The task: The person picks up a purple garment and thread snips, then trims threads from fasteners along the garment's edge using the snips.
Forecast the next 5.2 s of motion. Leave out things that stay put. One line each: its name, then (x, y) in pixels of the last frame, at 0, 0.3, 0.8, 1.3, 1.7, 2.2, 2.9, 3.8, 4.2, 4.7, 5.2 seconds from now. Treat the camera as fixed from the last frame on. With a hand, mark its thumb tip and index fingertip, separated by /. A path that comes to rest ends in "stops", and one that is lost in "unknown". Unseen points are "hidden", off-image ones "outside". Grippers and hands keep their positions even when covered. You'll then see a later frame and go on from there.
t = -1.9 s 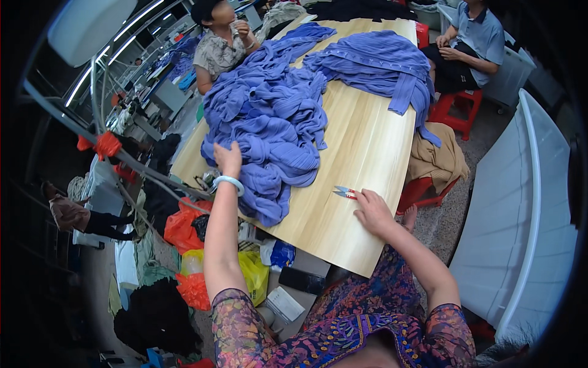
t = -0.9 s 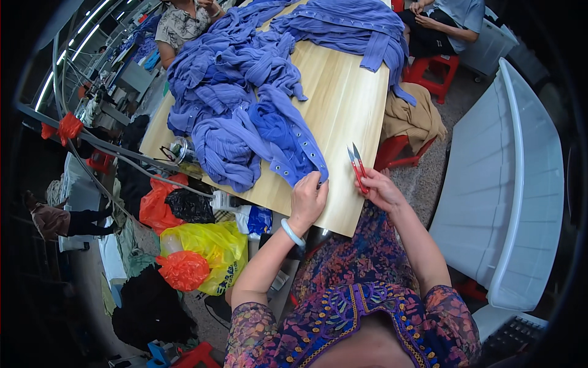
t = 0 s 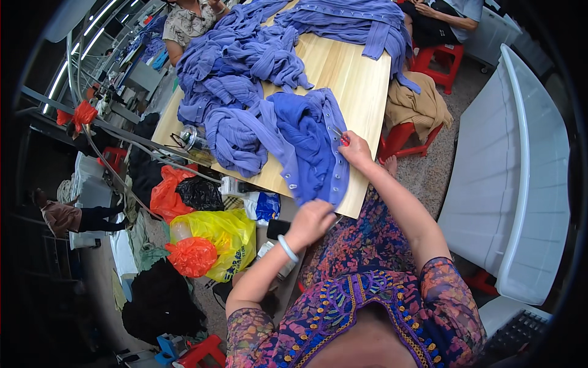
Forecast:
red-handled thread snips: (343, 139) (341, 142) (346, 142) (375, 142) (369, 147) (336, 180) (345, 182) (384, 167) (337, 194) (342, 187) (337, 199)
purple garment with metal fasteners: (292, 140) (291, 142) (279, 129) (297, 123) (308, 123) (305, 125) (308, 128) stops
left hand: (330, 213)/(329, 208) (286, 142)/(275, 137) (241, 79)/(243, 82) (264, 148)/(269, 150) (269, 196)/(272, 197) (316, 208)/(320, 209) (311, 191)/(318, 188) (319, 201)/(321, 191) (324, 204)/(325, 195) (309, 200)/(308, 192) (305, 199)/(306, 191)
right hand: (340, 146)/(343, 136) (335, 147)/(345, 141) (336, 144)/(343, 145) (368, 139)/(365, 144) (361, 152)/(360, 155) (333, 188)/(337, 186) (333, 192)/(333, 191) (381, 176)/(384, 167) (328, 199)/(335, 198) (339, 195)/(343, 186) (335, 207)/(338, 194)

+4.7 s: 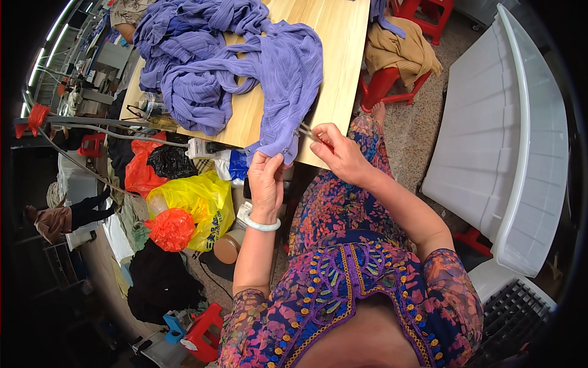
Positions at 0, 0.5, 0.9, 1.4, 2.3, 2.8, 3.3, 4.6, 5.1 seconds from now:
red-handled thread snips: (315, 136) (308, 152) (308, 150) (308, 134) (305, 151) (307, 149) (307, 154) (293, 148) (312, 149)
left hand: (279, 155)/(276, 145) (274, 153)/(273, 144) (276, 153)/(275, 145) (273, 157)/(272, 143) (263, 159)/(263, 142) (269, 157)/(268, 142) (271, 155)/(271, 141) (287, 155)/(284, 151) (287, 157)/(288, 157)
right hand: (312, 146)/(317, 135) (308, 161)/(311, 145) (306, 160)/(310, 147) (308, 141)/(310, 134) (302, 160)/(308, 143) (303, 156)/(308, 142) (302, 160)/(307, 145) (293, 150)/(293, 143) (311, 157)/(315, 150)

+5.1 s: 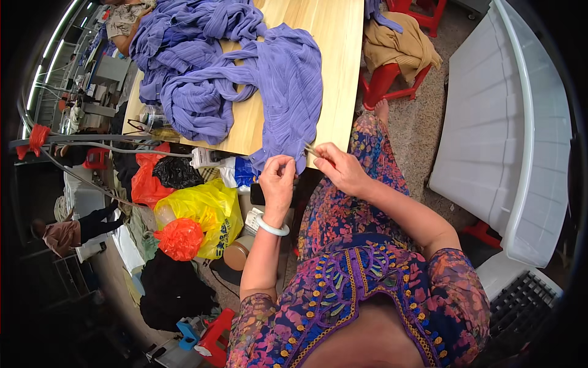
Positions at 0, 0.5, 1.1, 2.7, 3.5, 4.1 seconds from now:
red-handled thread snips: (316, 153) (325, 166) (326, 162) (321, 165) (324, 140) (326, 134)
left hand: (292, 162)/(292, 162) (297, 160)/(296, 159) (303, 159)/(304, 158) (295, 162)/(297, 159) (282, 176)/(282, 175) (274, 168)/(275, 168)
right hand: (316, 161)/(319, 154) (323, 174)/(325, 163) (327, 170)/(331, 158) (323, 173)/(326, 162) (317, 123)/(311, 136) (309, 131)/(317, 137)

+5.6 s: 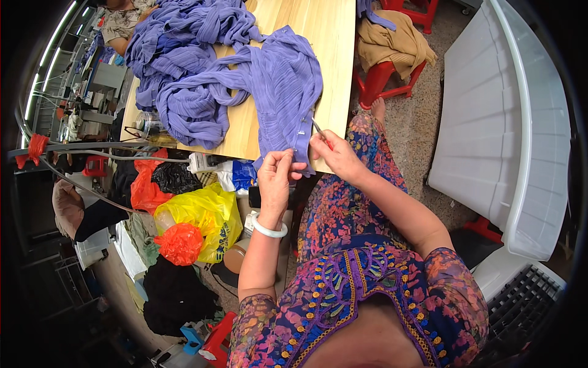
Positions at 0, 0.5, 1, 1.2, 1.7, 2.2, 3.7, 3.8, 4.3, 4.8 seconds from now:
red-handled thread snips: (322, 136) (312, 164) (313, 161) (313, 160) (320, 153) (345, 133) (325, 142) (325, 143) stops
left hand: (289, 154)/(293, 155) (291, 155)/(295, 154) (293, 157)/(298, 156) (296, 158)/(299, 159) (275, 151)/(279, 151) (257, 154)/(250, 145) (276, 158)/(272, 150) (285, 158)/(280, 149) (311, 150)/(301, 141) (311, 144)/(307, 144)
right hand: (313, 140)/(313, 145) (321, 164)/(312, 175) (316, 163)/(311, 174) (316, 161)/(311, 172) (321, 156)/(316, 165) (343, 135)/(337, 139) (306, 151)/(309, 142) (306, 152)/(309, 144) (310, 151)/(315, 126) (314, 154)/(318, 124)

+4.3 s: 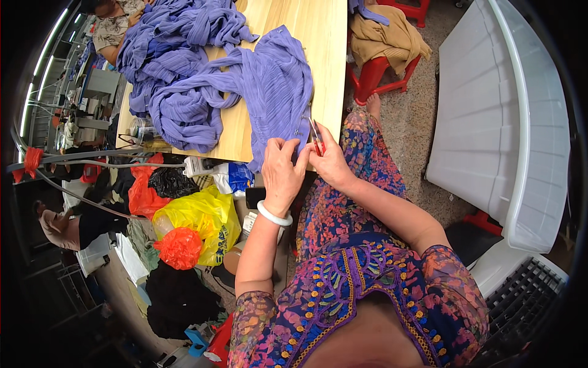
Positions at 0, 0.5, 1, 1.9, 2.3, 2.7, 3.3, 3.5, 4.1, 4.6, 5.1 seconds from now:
red-handled thread snips: (318, 143) (318, 145) (321, 142) (315, 161) (312, 159) (311, 159) (333, 136) (336, 138) (335, 142) (334, 142) (313, 147)
left hand: (306, 150)/(296, 142) (306, 144)/(302, 144) (292, 147)/(291, 148) (285, 159)/(290, 156) (288, 161)/(292, 158) (291, 163)/(295, 161) (254, 144)/(242, 136) (308, 142)/(299, 139) (301, 142)/(299, 143) (298, 144)/(298, 148) (293, 142)/(296, 142)
right hand: (305, 151)/(310, 125) (309, 154)/(312, 123) (309, 153)/(316, 122) (317, 163)/(315, 171) (314, 159)/(310, 171) (312, 159)/(311, 171) (329, 141)/(327, 143) (325, 144)/(326, 138) (324, 146)/(324, 140) (323, 145)/(326, 137) (313, 149)/(314, 152)

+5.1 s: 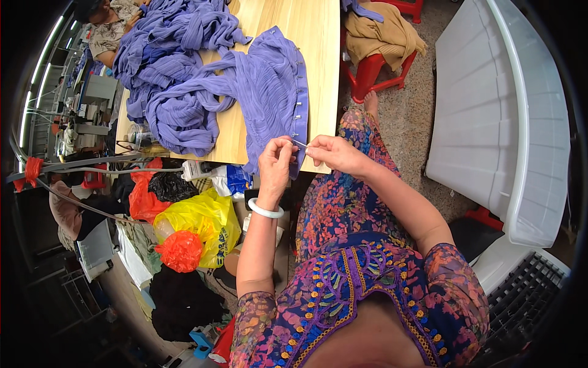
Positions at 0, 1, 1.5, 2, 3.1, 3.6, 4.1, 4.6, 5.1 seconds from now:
red-handled thread snips: (309, 147) (319, 126) (308, 64) (340, 83) (350, 122) (316, 156) (306, 161) (308, 159) (306, 155)
purple garment with metal fasteners: (254, 86) (255, 86) (256, 87) (261, 93) stops
left hand: (289, 143)/(292, 143) (258, 150)/(259, 150) (291, 156)/(282, 151) (249, 168)/(249, 169) (288, 147)/(285, 144) stops
right hand: (309, 150)/(310, 153) (316, 130)/(318, 137) (301, 72)/(314, 62) (327, 90)/(334, 89) (343, 123)/(347, 117) (314, 152)/(311, 154) (302, 155)/(299, 166) stops

